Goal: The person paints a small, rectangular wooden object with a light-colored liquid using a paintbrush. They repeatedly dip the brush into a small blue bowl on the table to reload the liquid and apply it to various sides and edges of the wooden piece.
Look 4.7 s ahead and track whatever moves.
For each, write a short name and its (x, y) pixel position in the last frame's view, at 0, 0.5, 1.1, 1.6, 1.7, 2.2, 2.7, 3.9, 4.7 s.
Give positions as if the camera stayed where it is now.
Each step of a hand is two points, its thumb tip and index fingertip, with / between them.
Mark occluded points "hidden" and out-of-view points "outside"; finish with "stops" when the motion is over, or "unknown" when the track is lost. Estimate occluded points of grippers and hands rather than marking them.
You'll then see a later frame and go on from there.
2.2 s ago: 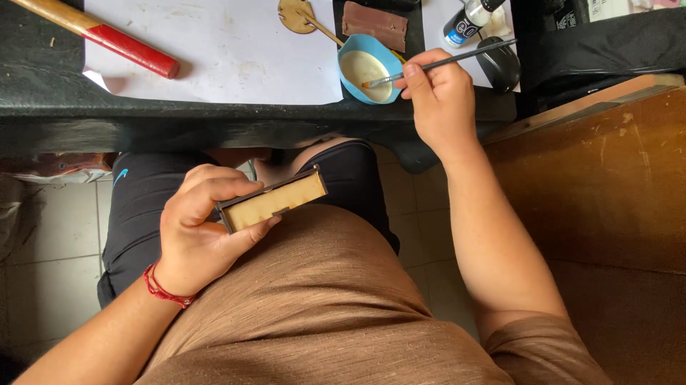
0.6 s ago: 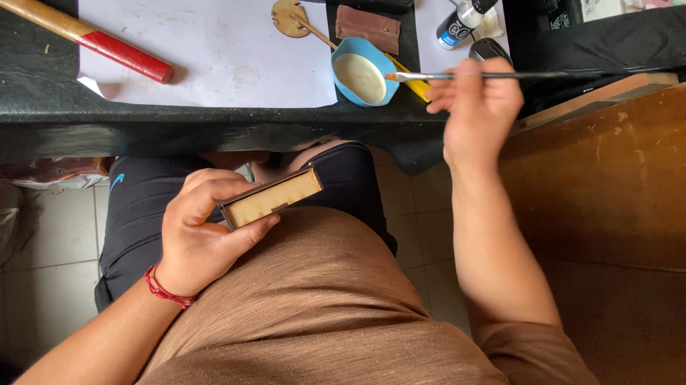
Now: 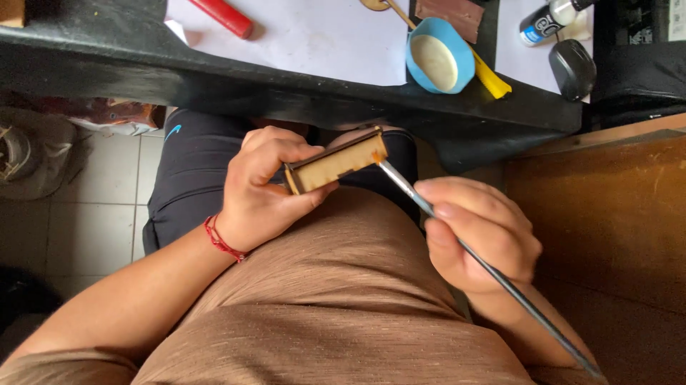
black-handled paintbrush: (472, 252) (447, 264) (466, 246) (456, 259) (435, 278) (458, 270) (470, 241) (455, 232) (459, 250)
left hand: (335, 180)/(316, 155) (324, 176)/(322, 160) (326, 173)/(322, 157) (330, 171)/(323, 154) (332, 173)/(324, 152) (331, 169)/(320, 152) (326, 169)/(320, 155) (332, 181)/(316, 154) (337, 190)/(322, 161)
right hand: (436, 227)/(447, 214) (397, 229)/(407, 223) (408, 218)/(415, 211) (409, 226)/(417, 216) (393, 243)/(399, 232) (408, 236)/(415, 227) (429, 202)/(437, 199) (411, 198)/(413, 190) (417, 203)/(416, 211)

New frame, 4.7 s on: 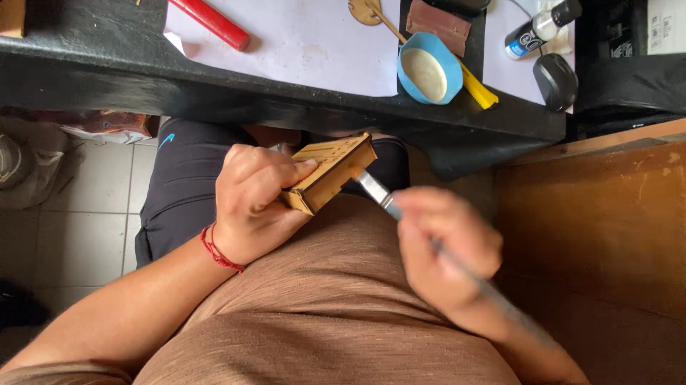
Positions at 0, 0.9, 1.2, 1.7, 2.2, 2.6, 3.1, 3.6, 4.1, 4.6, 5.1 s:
small wooden box: (332, 172) (335, 181) (334, 174) (335, 181) (337, 178) (334, 175) (330, 178) (324, 173) (334, 195) (347, 197) (418, 177)
black-handled paintbrush: (448, 255) (445, 282) (463, 252) (448, 255) (435, 251) (445, 248) (445, 253) (520, 258) (513, 253) (551, 150) (520, 62)
left hand: (330, 197)/(315, 169) (327, 200)/(320, 177) (329, 198)/(318, 172) (330, 204)/(322, 175) (329, 198)/(322, 173) (320, 191)/(318, 171) (327, 217)/(321, 178) (321, 202)/(313, 159) (320, 205)/(318, 163) (324, 205)/(331, 186) (402, 194)/(409, 167)
right hand: (408, 209)/(406, 217) (398, 239)/(395, 246) (406, 232)/(403, 244) (398, 224)/(393, 233) (396, 235)/(389, 231) (412, 226)/(405, 230) (410, 204)/(412, 216) (501, 244)/(509, 227) (497, 248)/(517, 231) (516, 128)/(521, 116) (475, 69)/(472, 60)

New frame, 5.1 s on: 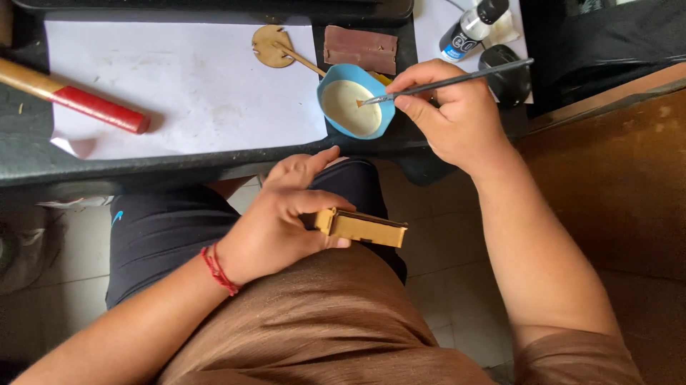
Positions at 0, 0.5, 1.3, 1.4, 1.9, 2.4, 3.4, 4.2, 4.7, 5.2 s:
small wooden box: (361, 226) (373, 202) (372, 200) (372, 200) (370, 201) (318, 206) (283, 269) (292, 272) (292, 281) (296, 266)
black-handled paintbrush: (444, 82) (426, 92) (451, 82) (447, 91) (457, 82) (509, 173) outside outside outside outside
left hand: (348, 247)/(349, 217) (350, 209)/(363, 188) (347, 206)/(362, 186) (346, 207)/(362, 186) (337, 208)/(360, 188) (284, 181)/(317, 171) (241, 230)/(304, 228) (255, 237)/(301, 228) (253, 244)/(307, 232) (254, 231)/(305, 224)
right hand: (399, 98)/(393, 89) (383, 102)/(381, 96) (401, 97)/(403, 95) (398, 106)/(399, 104) (429, 87)/(435, 86) (521, 175)/(535, 164) outside/(360, 381) outside/(355, 379) (360, 378)/(385, 376) outside

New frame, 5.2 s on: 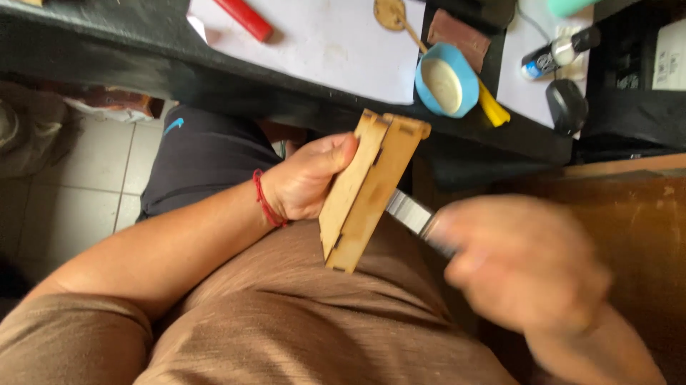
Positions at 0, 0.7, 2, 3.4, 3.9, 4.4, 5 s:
small wooden box: (370, 189) (374, 177) (374, 170) (373, 172) (368, 180) (363, 189) (364, 182)
black-handled paintbrush: (498, 283) (499, 284) (434, 326) (450, 310) (444, 322) (515, 261) (442, 325)
left hand: (351, 143)/(385, 158) (351, 133)/(387, 144) (351, 128)/(382, 137) (353, 133)/(380, 147) (351, 138)/(381, 149) (350, 144)/(382, 160) (348, 140)/(379, 155)
right hand: (462, 286)/(459, 272) (452, 275)/(478, 257) (397, 311)/(421, 298) (413, 294)/(431, 279) (402, 304)/(426, 290) (493, 264)/(532, 259) (418, 283)/(428, 285)

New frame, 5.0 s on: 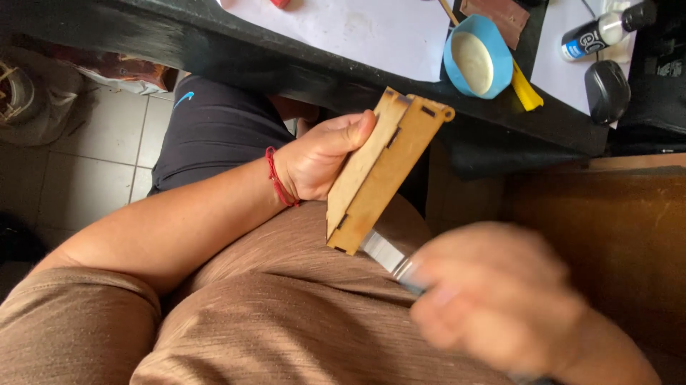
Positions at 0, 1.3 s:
small wooden box: (384, 169) (385, 96)
black-handled paintbrush: (466, 326) (580, 226)
left hand: (370, 123)/(401, 141) (352, 81)/(407, 78)
right hand: (441, 280)/(453, 282) (587, 243)/(597, 225)

